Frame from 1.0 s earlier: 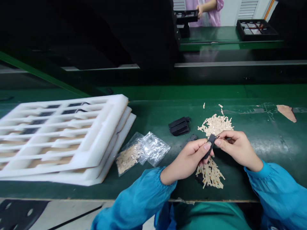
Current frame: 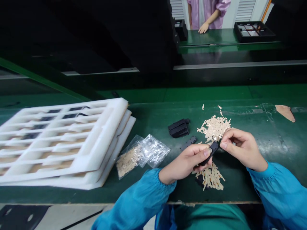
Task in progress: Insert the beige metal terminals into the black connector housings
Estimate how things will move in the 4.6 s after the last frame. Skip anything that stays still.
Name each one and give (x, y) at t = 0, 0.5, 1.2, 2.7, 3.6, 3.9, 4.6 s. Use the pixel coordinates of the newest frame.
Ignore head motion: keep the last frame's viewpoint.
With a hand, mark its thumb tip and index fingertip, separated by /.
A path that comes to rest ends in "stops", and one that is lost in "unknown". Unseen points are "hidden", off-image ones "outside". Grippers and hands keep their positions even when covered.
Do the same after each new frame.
black connector housing: (211, 152) (211, 158) (257, 78) stops
beige metal terminal: hidden hidden (208, 162) (213, 145) stops
left hand: (213, 151)/(209, 165) (214, 158)/(201, 171) (211, 165)/(198, 173) (210, 144)/(211, 146) (206, 145)/(210, 142) (210, 146)/(211, 148) (211, 148)/(213, 150)
right hand: (219, 144)/(222, 147) (213, 153)/(219, 155) (214, 163)/(208, 160) (214, 148)/(212, 152) (216, 150)/(215, 155) (216, 148)/(215, 150) (217, 146)/(214, 150)

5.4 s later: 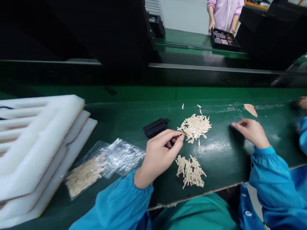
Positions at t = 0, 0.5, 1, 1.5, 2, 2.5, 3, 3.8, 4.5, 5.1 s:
black connector housing: hidden hidden hidden hidden hidden hidden hidden hidden (167, 146) (174, 132)
black connector housing: (232, 131) (203, 166) stops
beige metal terminal: (185, 134) (193, 140) (192, 138) (191, 138) (192, 140) (191, 140) (191, 140) (192, 137) (197, 136) (192, 142)
left hand: (181, 136)/(184, 138) (188, 142)/(188, 144) (188, 142)/(192, 140) (190, 143)/(192, 144) (190, 143)/(192, 144) (190, 144)/(192, 145) (192, 141)/(190, 145) (192, 143)/(190, 147) (170, 139)/(165, 144) (179, 132)/(179, 133)
right hand: (232, 125)/(235, 128) (199, 143)/(199, 142) (192, 139)/(194, 141) (193, 139)/(193, 135) (194, 139)/(194, 140) (192, 140)/(193, 140) (190, 144)/(193, 144) (191, 140)/(193, 140) (197, 134)/(199, 136) (191, 141)/(193, 143)

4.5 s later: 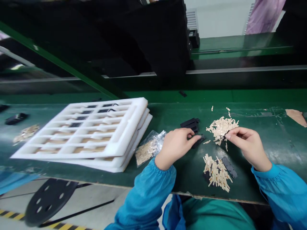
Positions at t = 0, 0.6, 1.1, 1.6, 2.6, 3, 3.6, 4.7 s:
black connector housing: (197, 141) (205, 130) (214, 137) (214, 138) (217, 142) stops
beige metal terminal: (226, 137) (221, 142) (223, 145) (225, 141) (221, 141) (222, 140) stops
left hand: (200, 136)/(195, 140) (210, 131)/(209, 132) (218, 137)/(223, 136) (217, 146)/(219, 129) (218, 149)/(221, 133) stops
right hand: (226, 136)/(227, 138) (221, 141)/(222, 144) (222, 143)/(224, 148) (226, 140)/(227, 142) (222, 140)/(223, 143) stops

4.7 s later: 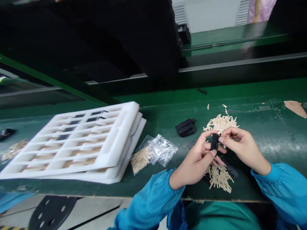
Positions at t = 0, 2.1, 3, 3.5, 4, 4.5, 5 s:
black connector housing: (214, 142) hidden hidden (219, 137) (214, 141) (215, 144) (216, 144)

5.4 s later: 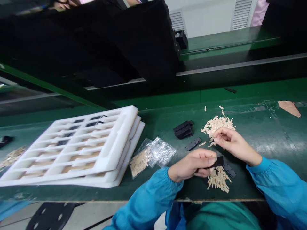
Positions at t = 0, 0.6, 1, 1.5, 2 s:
black connector housing: (215, 162) (213, 144) (213, 144) (218, 112) (221, 95)
left hand: (216, 158)/(205, 165) (215, 147)/(217, 155) (214, 145)/(218, 156) (208, 141)/(203, 123) (206, 142)/(206, 145)
right hand: (214, 142)/(215, 140) (215, 144)/(213, 141) (215, 144)/(219, 148) (223, 123)/(223, 131) (215, 159)/(213, 156)

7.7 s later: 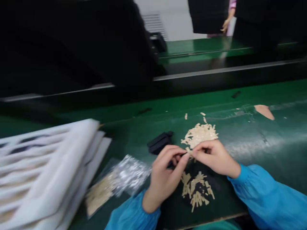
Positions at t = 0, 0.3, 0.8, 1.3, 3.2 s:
left hand: (188, 150)/(187, 147) (184, 160)/(188, 157) (184, 161)/(190, 156) (187, 156)/(191, 158) unknown
right hand: (188, 154)/(187, 159) (194, 154)/(192, 159) (193, 158)/(189, 162) (197, 157)/(195, 163) unknown

